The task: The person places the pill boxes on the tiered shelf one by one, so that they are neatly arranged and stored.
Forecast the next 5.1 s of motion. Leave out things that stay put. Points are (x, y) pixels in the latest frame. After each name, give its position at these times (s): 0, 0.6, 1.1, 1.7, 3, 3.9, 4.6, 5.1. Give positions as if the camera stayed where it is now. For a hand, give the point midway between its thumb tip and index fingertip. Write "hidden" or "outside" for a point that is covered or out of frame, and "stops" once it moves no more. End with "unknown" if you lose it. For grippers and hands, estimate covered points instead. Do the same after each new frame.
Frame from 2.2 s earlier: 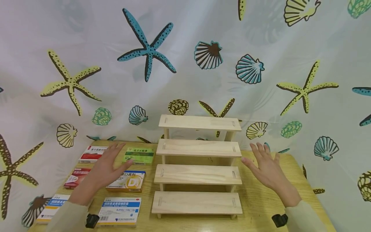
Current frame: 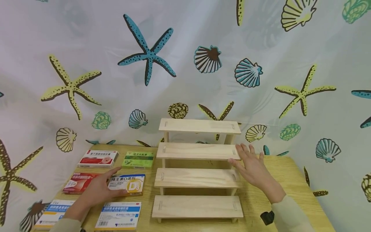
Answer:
white and orange vitamin D box: (126, 184) (126, 183) (125, 172) (130, 153) (171, 128) (207, 123) (222, 122) (223, 122)
left hand: (122, 172) (121, 176) (120, 168) (123, 151) (159, 128) (192, 121) (205, 120) (206, 119)

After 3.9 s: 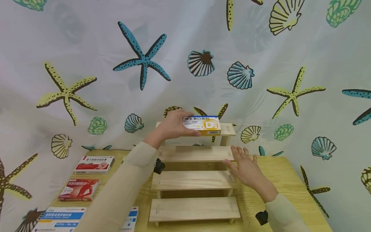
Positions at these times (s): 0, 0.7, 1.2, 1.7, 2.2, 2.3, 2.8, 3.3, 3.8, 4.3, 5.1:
white and orange vitamin D box: (202, 125) (217, 123) stops
left hand: (187, 124) (200, 122) (201, 121) (201, 121) (195, 116) (192, 114) (164, 117) (136, 136) (123, 157) (117, 181) (118, 200)

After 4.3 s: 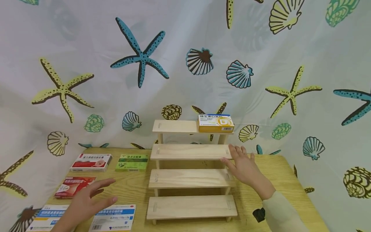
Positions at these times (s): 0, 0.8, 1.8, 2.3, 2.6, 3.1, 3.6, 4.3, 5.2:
white and blue pill box: (114, 218) (114, 218) (114, 216) (114, 216) (115, 208) (113, 179) (124, 156) (142, 133) (165, 122)
left hand: (115, 179) (115, 198) (111, 204) (111, 206) (110, 200) (107, 175) (117, 155) (133, 133) (154, 122)

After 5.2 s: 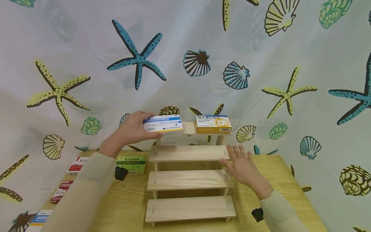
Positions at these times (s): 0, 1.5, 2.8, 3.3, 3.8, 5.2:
white and blue pill box: (163, 124) (177, 124) stops
green pill box: (130, 164) (130, 164) (130, 164) (130, 164) (132, 163) (130, 154)
left hand: (152, 124) (165, 122) (130, 132) (127, 149) (128, 157) (122, 154)

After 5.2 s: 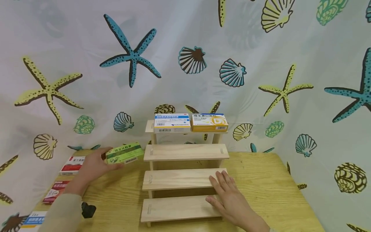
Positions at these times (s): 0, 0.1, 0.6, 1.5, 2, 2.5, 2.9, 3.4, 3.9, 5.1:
green pill box: (125, 153) (123, 151) (123, 148) (157, 153) (176, 153) (188, 151) (200, 151) (210, 151) stops
left hand: (117, 153) (115, 151) (113, 148) (143, 150) (160, 149) (172, 148) (182, 147) (191, 148) (193, 147) (189, 146)

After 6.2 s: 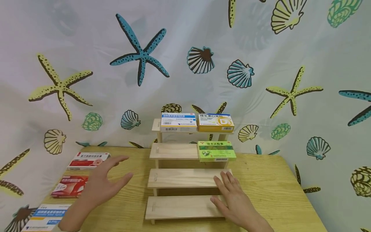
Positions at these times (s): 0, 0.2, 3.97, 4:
white and blue pill box: (49, 217) (49, 217) (91, 187) (92, 186)
left hand: (127, 160) (113, 166) (83, 181) (84, 181)

